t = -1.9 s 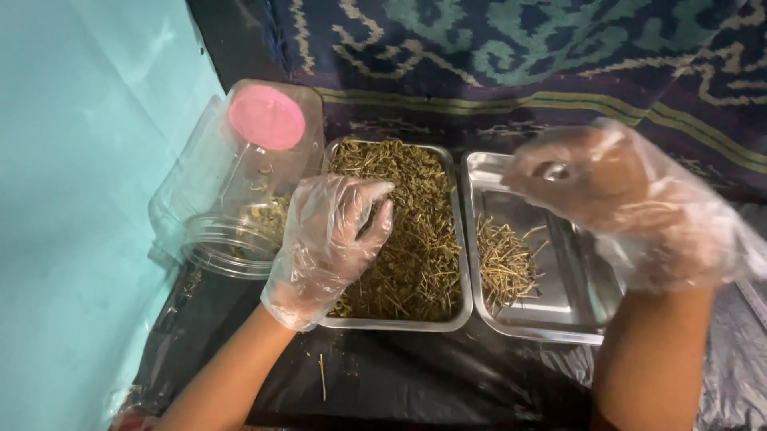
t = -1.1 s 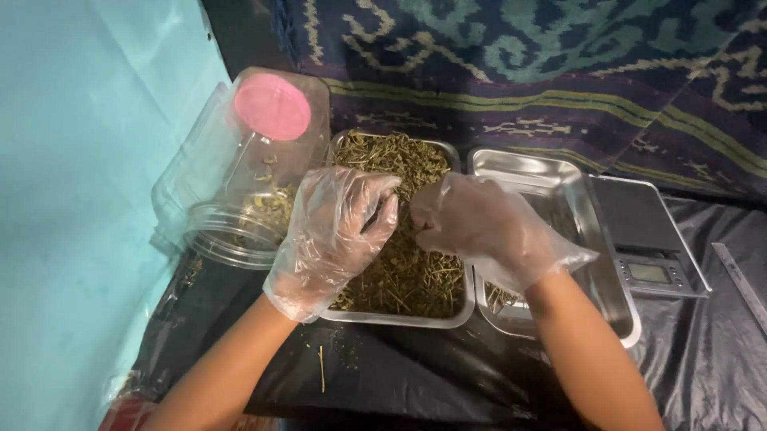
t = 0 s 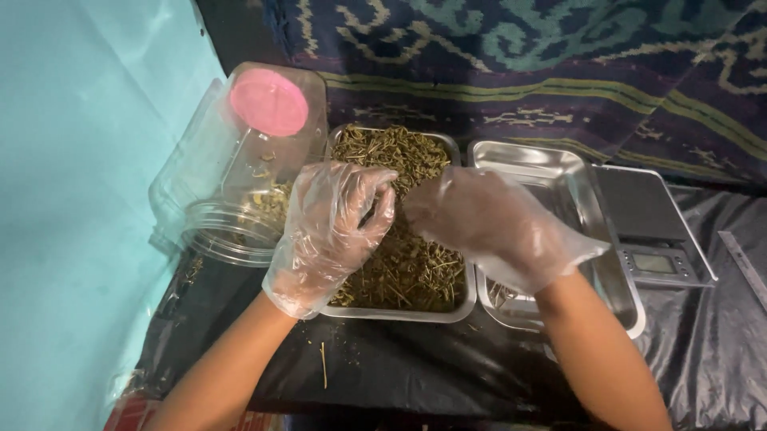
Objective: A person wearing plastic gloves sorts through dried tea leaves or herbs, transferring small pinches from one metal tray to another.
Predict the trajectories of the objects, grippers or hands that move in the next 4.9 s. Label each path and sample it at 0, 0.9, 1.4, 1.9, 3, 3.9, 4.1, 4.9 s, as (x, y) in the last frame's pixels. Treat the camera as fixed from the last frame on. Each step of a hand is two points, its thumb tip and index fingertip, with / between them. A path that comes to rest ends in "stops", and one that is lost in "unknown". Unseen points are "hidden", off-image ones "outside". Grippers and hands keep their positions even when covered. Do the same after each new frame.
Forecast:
left hand: (382, 183)/(390, 175) (382, 186)/(389, 178) (394, 188)/(386, 194) (386, 197)/(382, 193) (379, 189)/(386, 180) (380, 187)/(386, 180) (376, 186)/(384, 180) (374, 187)/(367, 193)
right hand: (421, 219)/(430, 227) (439, 230)/(432, 233) (447, 208)/(456, 221) (465, 198)/(463, 184) (511, 189)/(499, 196) (492, 169)/(499, 205) (527, 193)/(513, 209) (383, 203)/(388, 196)

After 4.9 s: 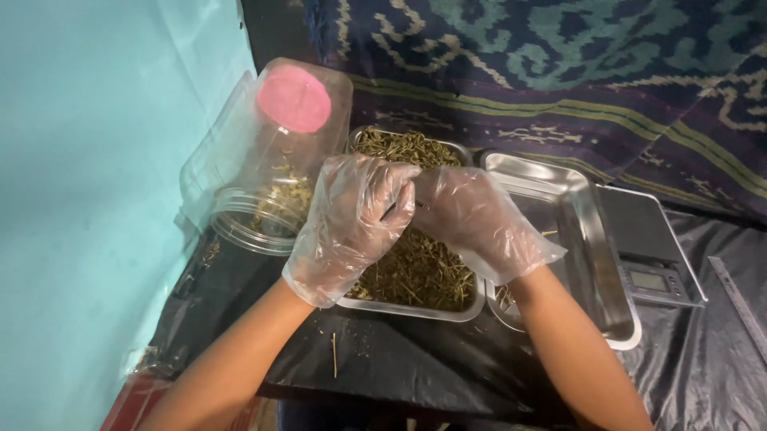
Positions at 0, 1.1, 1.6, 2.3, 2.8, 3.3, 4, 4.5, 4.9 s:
left hand: (412, 183)/(405, 187) (399, 184)/(404, 170) (395, 176)/(406, 169) (392, 178)/(406, 167) (392, 175)/(408, 167) (413, 187)/(425, 182) (409, 185)/(419, 176) (416, 195)/(413, 192) (440, 205)/(415, 188)
right hand: (406, 202)/(410, 196) (424, 245)/(433, 211) (423, 226)/(418, 203) (412, 226)/(410, 214) (414, 261)/(414, 256) (453, 209)/(447, 182) (518, 206)/(480, 189) (425, 217)/(420, 203) (437, 200)/(424, 190)

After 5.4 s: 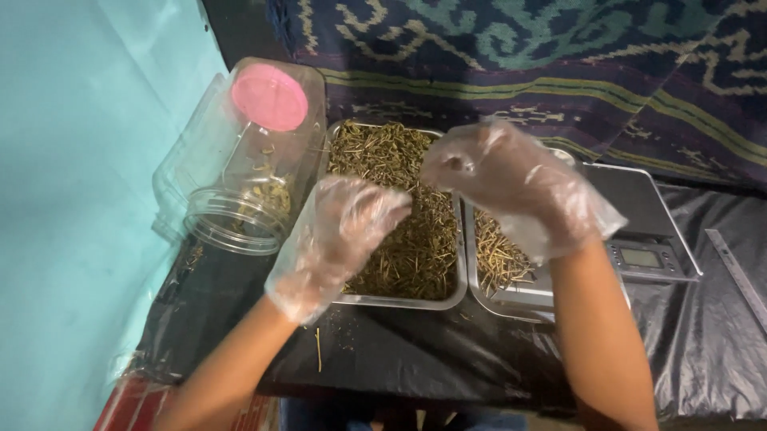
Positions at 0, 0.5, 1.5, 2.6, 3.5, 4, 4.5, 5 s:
left hand: (409, 213)/(382, 192) (266, 252)/(253, 227) (287, 327)/(294, 335) (438, 85)/(441, 90) (393, 193)/(398, 183) (381, 189)/(384, 195) (376, 185)/(379, 198) (381, 191)/(381, 194)
right hand: (428, 173)/(421, 167) (460, 155)/(452, 154) (432, 189)/(426, 180) (425, 174)/(439, 201) (473, 195)/(460, 173) (398, 218)/(391, 202) (401, 201)/(399, 195) (408, 216)/(401, 206)

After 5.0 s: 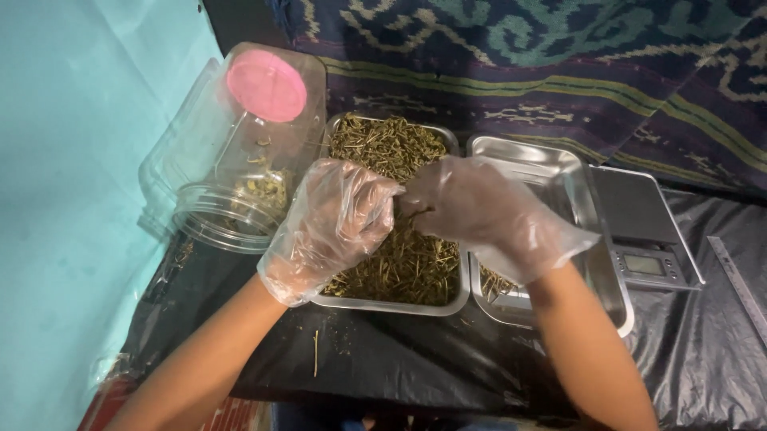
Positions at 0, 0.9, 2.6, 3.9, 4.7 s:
left hand: (385, 194)/(385, 197) (409, 212)/(383, 185) (384, 186)/(386, 177) (389, 193)/(394, 196) (388, 188)/(379, 218)
right hand: (412, 221)/(404, 208) (411, 198)/(393, 194) (515, 184)/(506, 174) (431, 206)/(451, 207) (465, 227)/(463, 217)

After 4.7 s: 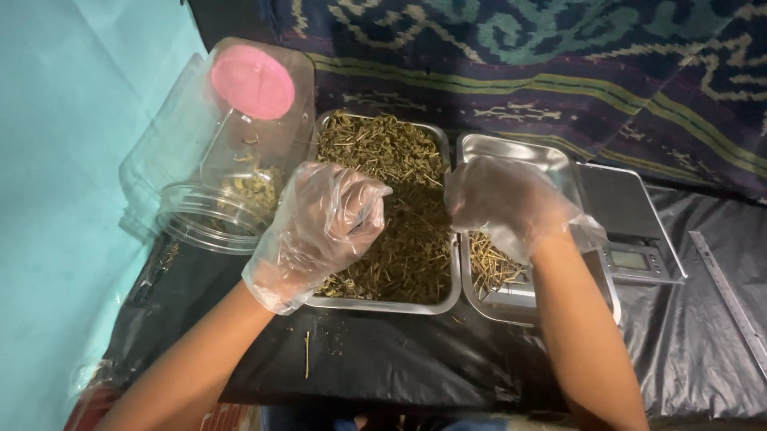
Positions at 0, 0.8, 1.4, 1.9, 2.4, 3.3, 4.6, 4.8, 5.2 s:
left hand: (374, 188)/(365, 220) (370, 197)/(372, 204) (366, 191)/(377, 202) (366, 193)/(375, 202) (368, 195)/(372, 206) (372, 195)/(377, 192) (366, 195)/(372, 197) (365, 198)/(374, 197) (360, 195)/(372, 198)
right hand: (452, 225)/(451, 216) (465, 214)/(465, 211) (488, 210)/(479, 205) (526, 178)/(528, 208) (441, 214)/(434, 195) (458, 178)/(441, 163) (452, 229)/(380, 212) (395, 215)/(385, 200) (492, 191)/(467, 193)

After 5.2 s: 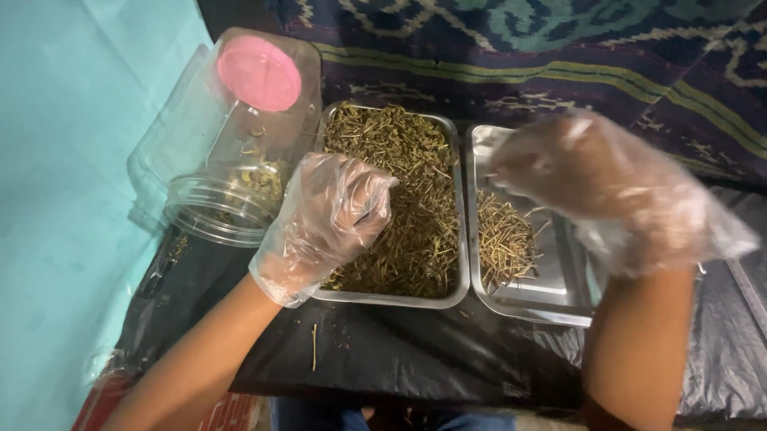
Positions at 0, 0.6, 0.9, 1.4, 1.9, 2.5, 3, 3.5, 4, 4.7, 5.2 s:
left hand: (370, 186)/(382, 188) (382, 204)/(380, 185) (378, 204)/(374, 192) (389, 187)/(380, 189) (386, 191)/(380, 196) (377, 193)/(385, 185) (370, 201)/(383, 196) (376, 192)/(387, 184) (366, 195)/(391, 187) (357, 189)/(380, 193) (382, 188)/(388, 171)
right hand: (506, 183)/(480, 185) (422, 214)/(410, 197) (428, 201)/(413, 192) (426, 211)/(413, 203) (427, 195)/(429, 197) (659, 196)/(584, 186) (500, 233)/(491, 196) (513, 229)/(510, 196) (487, 273)/(434, 204) (408, 196)/(386, 179) (427, 190)/(417, 184)

